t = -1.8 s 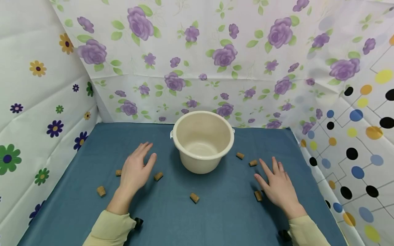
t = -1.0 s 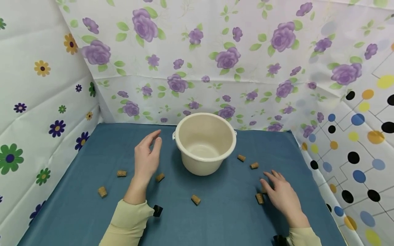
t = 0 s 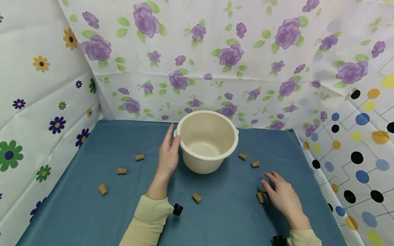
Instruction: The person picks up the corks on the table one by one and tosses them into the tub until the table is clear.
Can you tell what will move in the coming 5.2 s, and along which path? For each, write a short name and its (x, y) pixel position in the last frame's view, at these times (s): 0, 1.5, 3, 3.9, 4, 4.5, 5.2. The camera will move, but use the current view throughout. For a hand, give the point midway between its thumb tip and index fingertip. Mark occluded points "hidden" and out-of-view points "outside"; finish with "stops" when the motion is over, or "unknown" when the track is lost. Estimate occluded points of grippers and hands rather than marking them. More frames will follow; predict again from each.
right hand: (258, 176) (275, 181) (282, 183) (286, 184) (289, 184) (280, 188) (275, 190)

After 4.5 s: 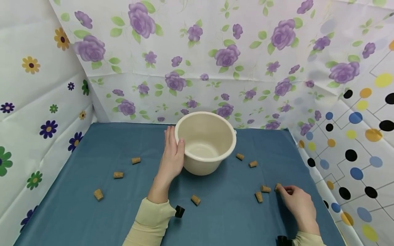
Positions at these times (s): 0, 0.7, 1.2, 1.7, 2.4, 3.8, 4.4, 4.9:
small brown cork: (278, 188) (276, 186) (276, 186) (278, 186) (277, 175) (258, 163) (252, 161) (246, 156)
right hand: (277, 187) (273, 189) (273, 190) (274, 190) (273, 177) (255, 166) (249, 164) (242, 158)

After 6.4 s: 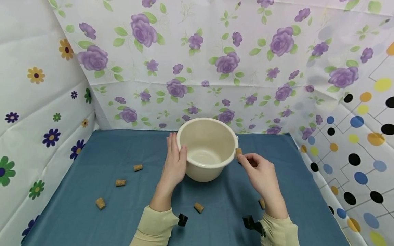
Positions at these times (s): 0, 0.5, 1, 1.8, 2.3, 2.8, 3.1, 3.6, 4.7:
small brown cork: (239, 152) (231, 151) (225, 151) (219, 148) (216, 146) (213, 144) (211, 145) (210, 146) (206, 143)
right hand: (235, 155) (228, 154) (222, 154) (217, 151) (214, 149) (211, 148) (209, 149) (209, 150) (204, 147)

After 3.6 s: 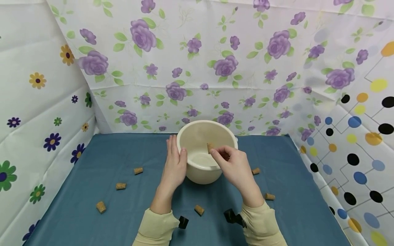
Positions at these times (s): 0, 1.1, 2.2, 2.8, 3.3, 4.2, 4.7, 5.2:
small brown cork: (210, 148) (205, 145) (204, 143) (212, 157) stops
right hand: (208, 151) (203, 148) (202, 147) (203, 147) (203, 148) (217, 148) (243, 161) (260, 178)

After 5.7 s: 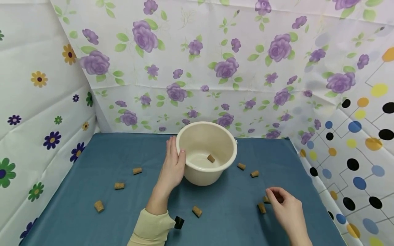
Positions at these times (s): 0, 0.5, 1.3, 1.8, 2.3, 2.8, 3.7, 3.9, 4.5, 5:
right hand: (261, 187) (260, 194) (260, 201) (260, 206) (258, 208) (258, 209) stops

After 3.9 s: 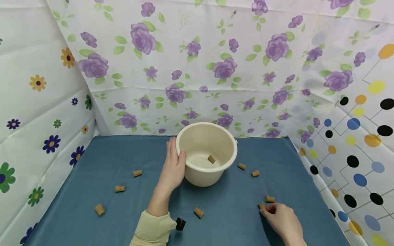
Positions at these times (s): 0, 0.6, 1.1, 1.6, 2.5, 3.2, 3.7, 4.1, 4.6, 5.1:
small brown cork: (262, 207) (262, 207) (262, 206) (261, 205) (259, 204) (259, 204) (258, 202) (257, 201) (253, 199) (249, 199)
right hand: (258, 212) (259, 212) (259, 211) (258, 210) (256, 209) (255, 209) (255, 206) (253, 204) (249, 202) (245, 201)

